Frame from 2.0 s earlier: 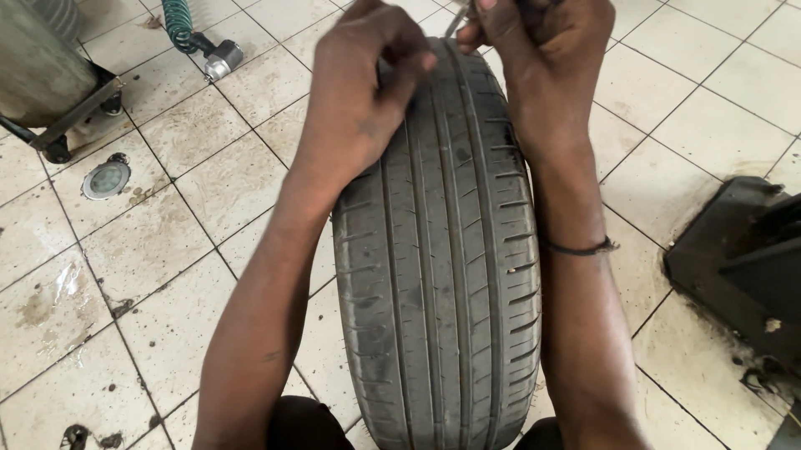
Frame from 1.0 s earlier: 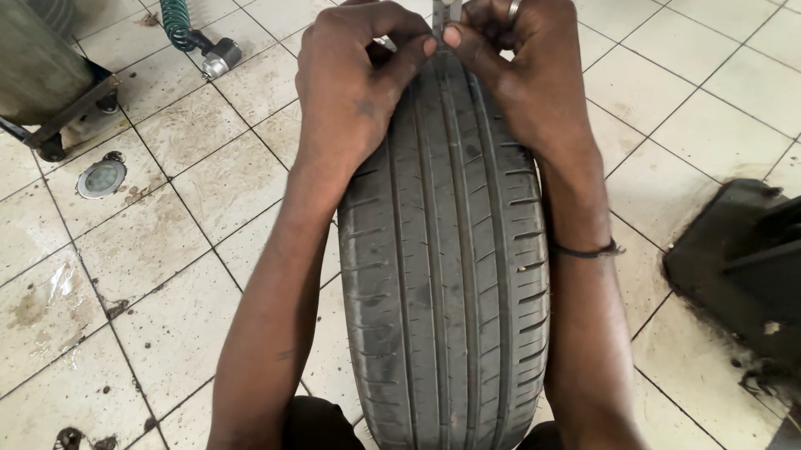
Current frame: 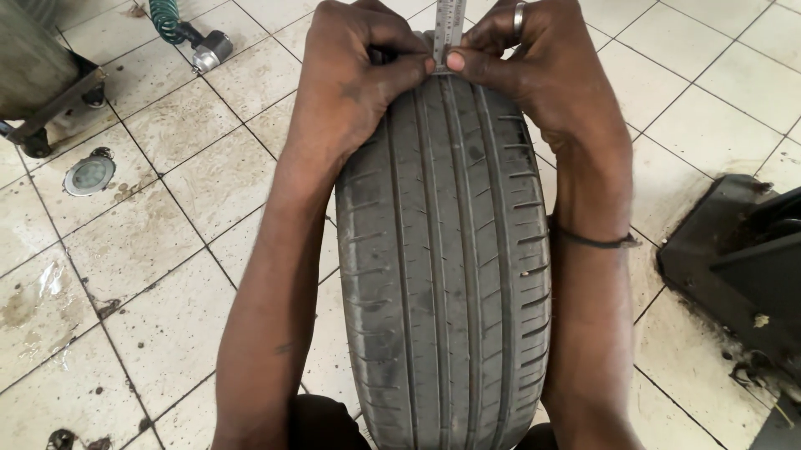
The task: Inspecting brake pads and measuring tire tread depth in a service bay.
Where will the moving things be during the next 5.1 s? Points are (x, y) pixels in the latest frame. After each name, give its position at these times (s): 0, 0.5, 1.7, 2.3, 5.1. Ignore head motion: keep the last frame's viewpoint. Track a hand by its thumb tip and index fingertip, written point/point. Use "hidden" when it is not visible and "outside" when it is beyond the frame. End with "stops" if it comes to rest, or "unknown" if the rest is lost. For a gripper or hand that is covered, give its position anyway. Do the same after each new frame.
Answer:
tire on steel wheel: (443, 250) (443, 250) (527, 271) (528, 281) outside
metal tread depth gauge: (447, 35) (452, 38) (604, 93) (497, 211) hidden
left hand: (429, 65)/(425, 59) (431, 68)/(429, 59) (585, 134)/(570, 146) (485, 225)/(481, 228) unknown
right hand: (444, 65)/(458, 62) (449, 71)/(464, 65) (644, 185)/(621, 194) (666, 395)/(633, 371) unknown

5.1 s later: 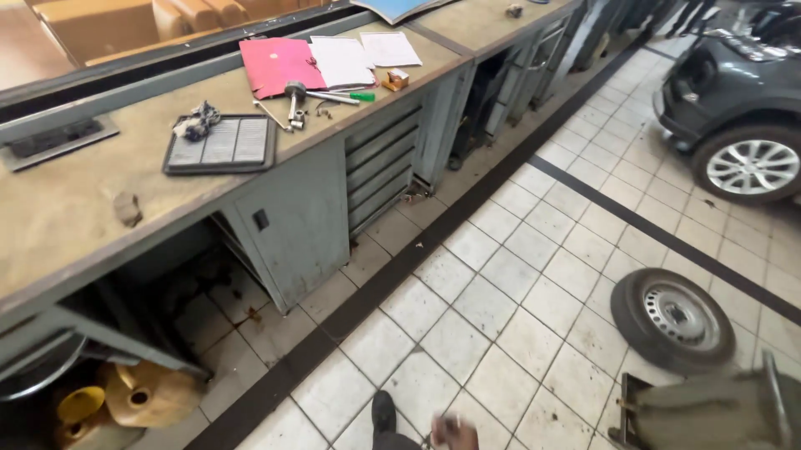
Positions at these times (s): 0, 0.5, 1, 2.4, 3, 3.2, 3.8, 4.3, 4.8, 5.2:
metal tread depth gauge: hidden (354, 149) (338, 113) (317, 110) stops
pink folder with papers: (298, 65) (298, 65) (298, 65) (313, 48) (319, 41) stops
ballpoint pen: hidden hidden hidden hidden (343, 49) (351, 46) (367, 59) stops

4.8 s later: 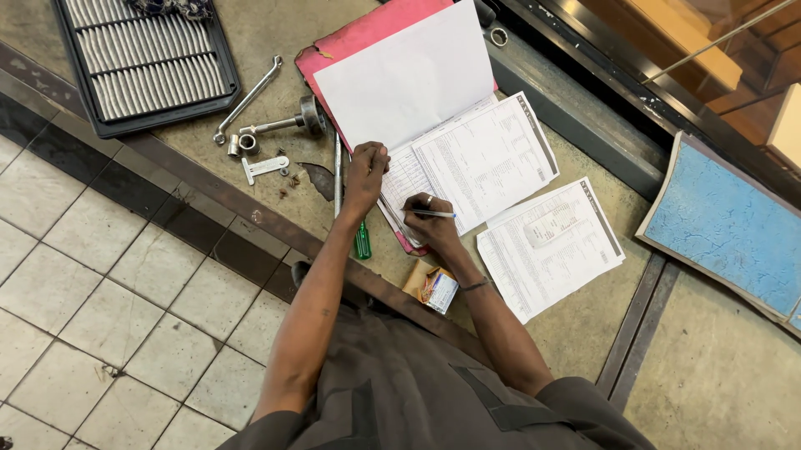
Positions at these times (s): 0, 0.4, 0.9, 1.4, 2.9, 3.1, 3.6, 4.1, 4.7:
pink folder with papers: (408, 125) (408, 125) (418, 123) (464, 157) (469, 179) stops
ballpoint pen: (431, 212) (433, 210) (460, 212) (509, 276) hidden hidden hidden hidden hidden
small orange cardboard box: (431, 286) (431, 286) (431, 286) (431, 286) (431, 286) (431, 286) (431, 286) (450, 307) (492, 350)
left hand: (384, 147)/(387, 160) (382, 144)/(386, 156) (353, 119)/(361, 136) (359, 165)/(371, 177) (251, 432)/(250, 435) (219, 399)/(225, 396) (228, 375)/(235, 369) (329, 338)/(337, 320) (474, 366)/(486, 359)
right hand: (408, 214)/(406, 208) (408, 213)/(407, 207) (427, 207)/(430, 204) (484, 246)/(490, 240) (351, 336)/(359, 327) (350, 337)/(361, 332) (411, 318)/(426, 309) (433, 331)/(475, 299) (465, 351)/(520, 371)

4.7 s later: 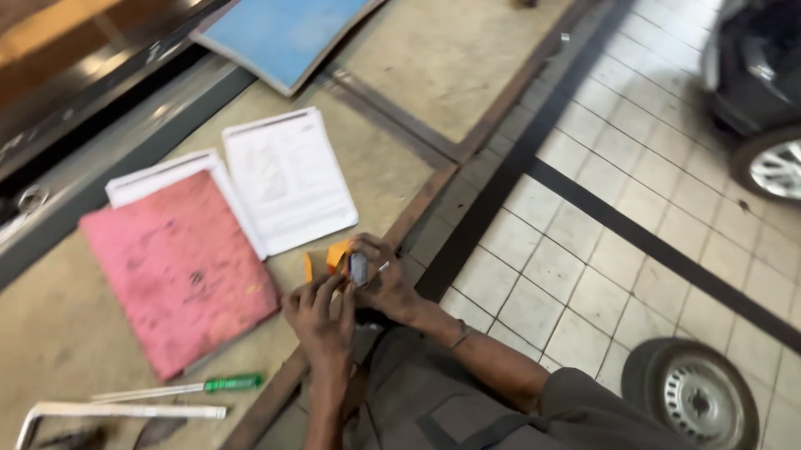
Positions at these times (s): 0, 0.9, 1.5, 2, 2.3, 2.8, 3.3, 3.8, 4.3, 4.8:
small orange cardboard box: (340, 265) (348, 255) (347, 255) (342, 248) (333, 245) stops
yellow and red sachet: hidden hidden hidden hidden (287, 267) (276, 276) (283, 277) (277, 312) (274, 306) (241, 409)
left hand: (350, 286)/(341, 276) (343, 270)/(336, 261) (336, 272)/(334, 259) (332, 270)/(324, 256) (282, 273)/(277, 271) (262, 282)/(264, 284) (259, 300)/(241, 280) (258, 296)/(240, 287) (268, 298)/(261, 294) (292, 335)/(279, 314)
right hand: (345, 288)/(355, 244) (352, 281)/(365, 235) (351, 283)/(363, 238) (338, 274)/(355, 225) (330, 272)/(336, 220) (301, 273)/(297, 275) (292, 261)/(294, 279) (283, 290)/(274, 283) (282, 286)/(278, 278) (302, 297)/(303, 296)

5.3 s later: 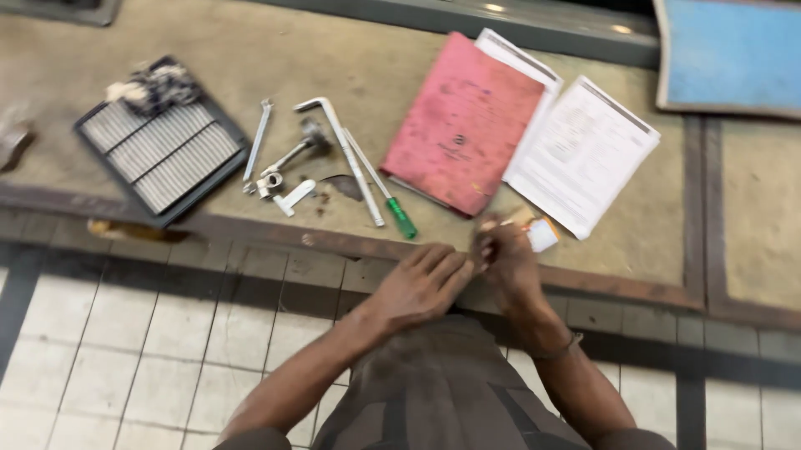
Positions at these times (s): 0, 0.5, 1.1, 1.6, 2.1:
yellow and red sachet: (331, 273) (248, 290) (26, 258) (90, 170) hidden
dirty cotton rag: (155, 89) (155, 89) (169, 95) (257, 166) (196, 373)
left hand: (449, 285)/(465, 260) (229, 294)/(231, 286) (3, 260)/(3, 256) (68, 173)/(61, 165) (109, 420)/(122, 427)
right hand: (487, 227)/(484, 232) (304, 285)/(311, 279) (102, 127)/(83, 83) (174, 156)/(179, 147) outside/(118, 427)

